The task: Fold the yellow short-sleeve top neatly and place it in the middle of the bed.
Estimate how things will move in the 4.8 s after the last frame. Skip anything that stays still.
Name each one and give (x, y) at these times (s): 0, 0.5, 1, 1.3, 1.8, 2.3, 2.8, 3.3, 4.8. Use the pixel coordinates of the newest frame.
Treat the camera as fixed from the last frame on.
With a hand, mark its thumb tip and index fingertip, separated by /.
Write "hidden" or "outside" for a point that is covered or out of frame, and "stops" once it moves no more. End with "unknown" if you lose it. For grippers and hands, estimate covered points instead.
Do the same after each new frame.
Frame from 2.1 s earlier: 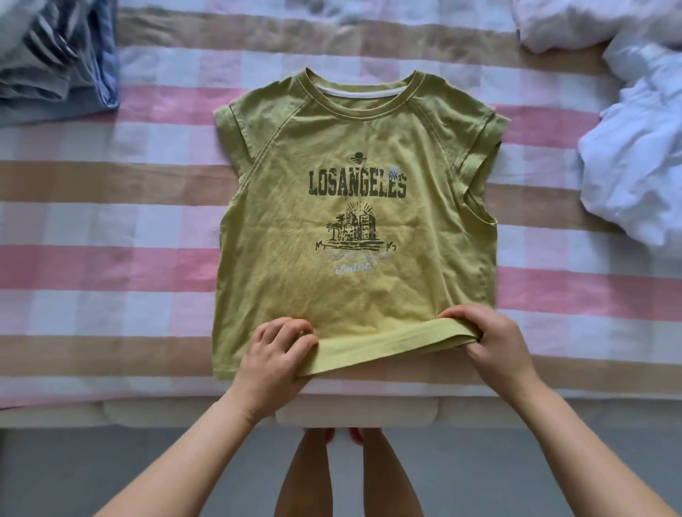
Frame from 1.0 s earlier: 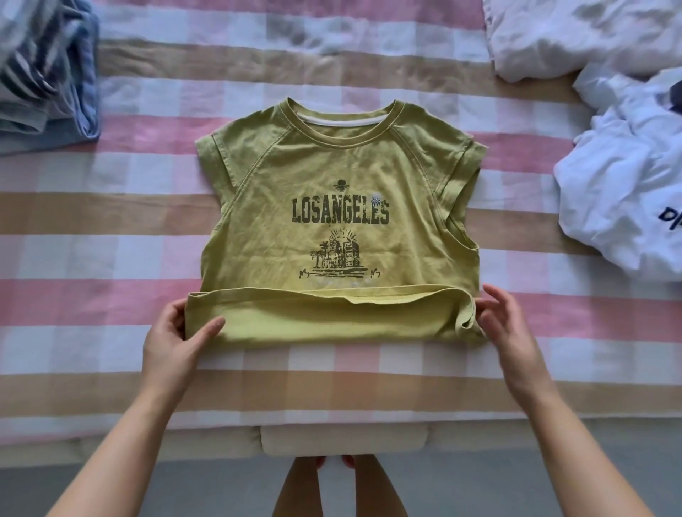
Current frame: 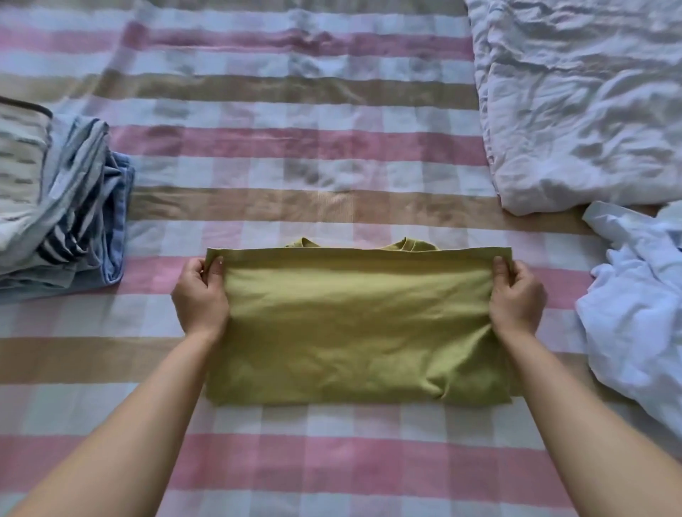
yellow short-sleeve top: (359, 325) (357, 326) (356, 366) (361, 370) (353, 372) (343, 370) (296, 366) (294, 358) (260, 213)
left hand: (216, 256)/(217, 273) (213, 373)/(212, 370) (208, 419)/(202, 422) (228, 429)/(223, 407) (478, 358)/(469, 344) (483, 323)/(478, 317) (247, 315)/(251, 298) (217, 336)/(204, 325) (212, 249)/(207, 254)
right hand: (501, 254)/(498, 282) (487, 387)/(499, 385) (515, 437)/(518, 447) (505, 452)/(520, 428) (503, 434)/(514, 422) (495, 444)/(500, 437) (235, 449)/(219, 448) (308, 391)/(317, 362) (302, 249)/(310, 264)

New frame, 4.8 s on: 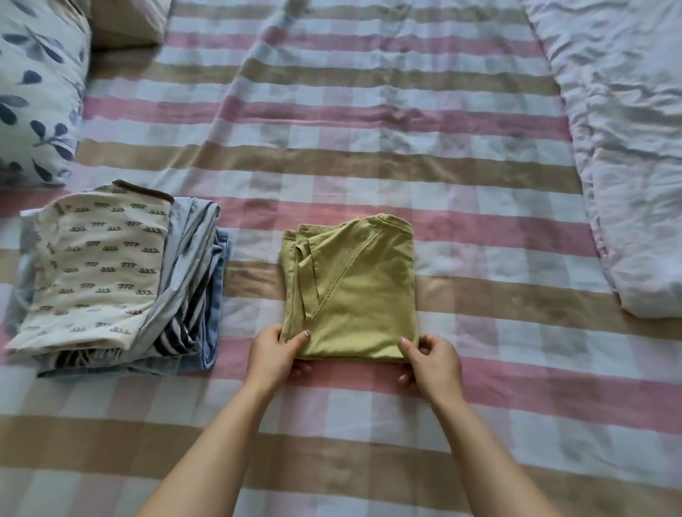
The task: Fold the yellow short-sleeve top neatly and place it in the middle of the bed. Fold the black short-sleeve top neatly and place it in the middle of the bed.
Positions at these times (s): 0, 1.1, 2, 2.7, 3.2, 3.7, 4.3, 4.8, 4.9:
yellow short-sleeve top: (350, 290) (344, 278) stops
left hand: (306, 331)/(300, 335) outside unknown
right hand: (400, 337)/(406, 352) outside unknown

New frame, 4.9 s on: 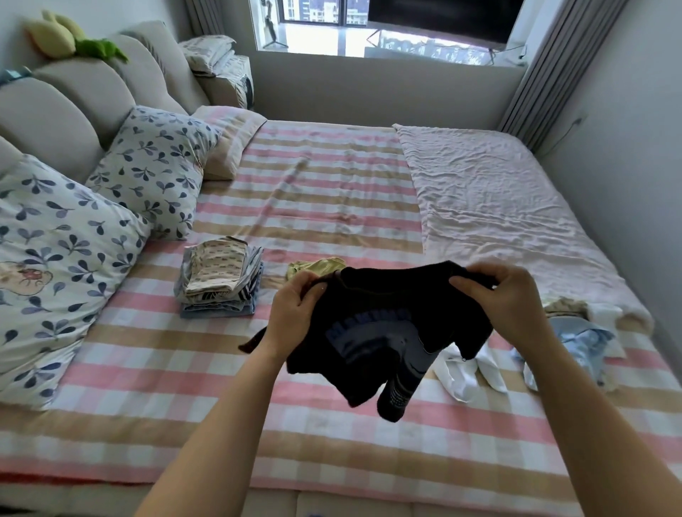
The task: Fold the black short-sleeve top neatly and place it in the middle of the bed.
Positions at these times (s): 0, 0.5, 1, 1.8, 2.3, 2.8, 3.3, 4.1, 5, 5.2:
black printed short-sleeve top: (378, 328) (378, 359) (354, 391) (355, 394) (354, 388) (358, 376) (361, 381) (355, 385) (360, 379) (357, 378)
white short-sleeve top: (466, 370) (466, 370) (466, 370) (466, 370) (466, 370) (458, 328) (478, 353) stops
left hand: (321, 284)/(323, 289) (310, 315)/(311, 318) (317, 353)/(315, 358) (325, 321)/(316, 322) (334, 318)/(330, 311) (412, 344)/(417, 340) (411, 337)/(407, 335) (382, 358)/(392, 349) (414, 333)/(413, 327) (368, 334)/(369, 327)
right hand: (449, 277)/(456, 280) (450, 327)/(452, 323) (394, 356)/(393, 355) (377, 324)/(384, 326) (381, 317)/(387, 315) (447, 364)/(447, 356) (429, 363)/(426, 359) (410, 370)/(415, 366) (442, 345)/(446, 337) (401, 337)/(398, 333)

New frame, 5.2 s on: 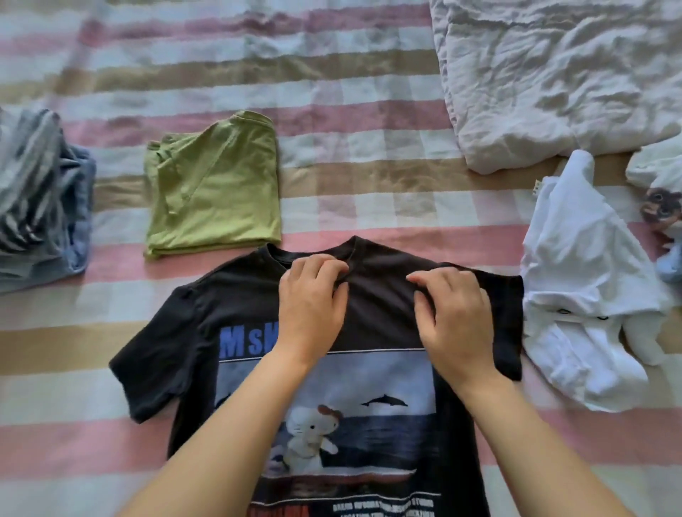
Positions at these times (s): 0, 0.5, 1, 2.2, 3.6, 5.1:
black printed short-sleeve top: (325, 400) (303, 402) (275, 396) (304, 392) (345, 394) (335, 397)
left hand: (340, 286)/(341, 270) (126, 324)/(137, 337) (120, 323)/(95, 324) (116, 307)/(102, 299) (279, 299)/(279, 278) (374, 287)/(391, 287)
right hand: (421, 289)/(413, 276) (192, 291)/(188, 270) (183, 281)/(190, 276) (148, 343)/(150, 313) (289, 357)/(297, 331) (404, 363)/(403, 345)

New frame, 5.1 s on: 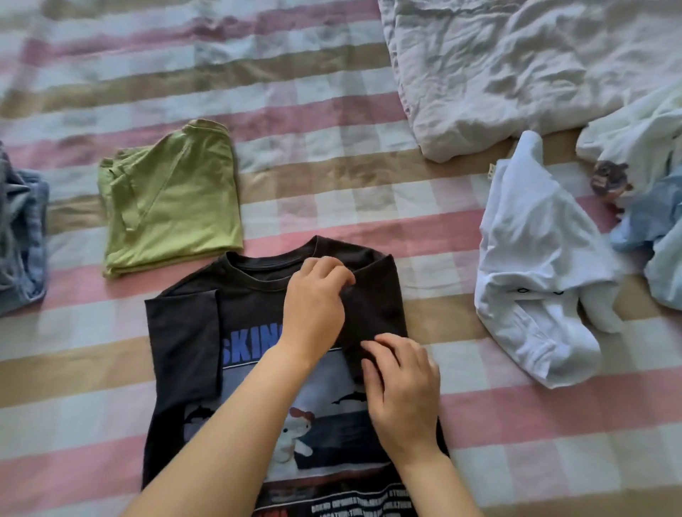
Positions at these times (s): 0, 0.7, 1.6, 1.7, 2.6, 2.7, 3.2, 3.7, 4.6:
black printed short-sleeve top: (298, 400) (285, 431) (283, 406) (285, 407) (278, 376) (277, 375) (293, 340) (286, 342) (288, 368)
left hand: (330, 285)/(349, 283) (273, 457)/(282, 440) (153, 468)/(129, 460) (164, 509)/(147, 490) (129, 439)/(124, 438) (121, 395)/(119, 394) (156, 289)/(156, 293) (150, 422)/(150, 430) (365, 350)/(369, 341)
right hand: (365, 358)/(364, 340) (377, 499)/(377, 482) (436, 417)/(451, 402) (421, 466)/(437, 445) (452, 383)/(449, 382) (438, 332)/(438, 330) (391, 238)/(396, 236) (423, 379)/(429, 384) (443, 413)/(445, 396)

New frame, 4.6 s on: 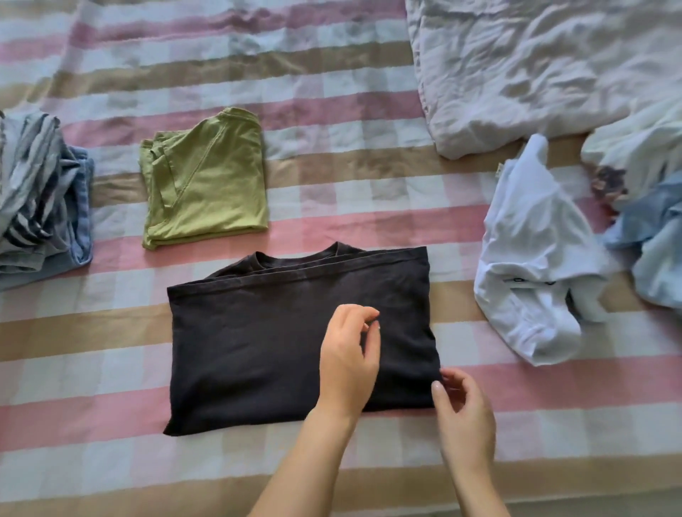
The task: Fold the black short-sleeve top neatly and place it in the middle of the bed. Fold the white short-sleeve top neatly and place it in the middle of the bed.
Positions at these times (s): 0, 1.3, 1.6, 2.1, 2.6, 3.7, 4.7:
black printed short-sleeve top: (302, 336) (236, 346) (231, 346) (203, 319) (190, 175) stops
white short-sleeve top: (538, 254) (538, 254) (538, 254) (538, 254) (538, 254) (538, 254) (511, 328)
left hand: (370, 322)/(374, 315) (188, 308)/(185, 298) (183, 334)/(161, 326) (184, 311)/(169, 318) (158, 158)/(159, 163) (401, 264)/(403, 254) (512, 236)/(529, 250)
right hand: (435, 382)/(438, 369) (176, 456)/(171, 447) (266, 348)/(283, 330) (248, 296)/(239, 289) (219, 140)/(225, 142) (491, 271)/(487, 262) (667, 257)/(614, 243)

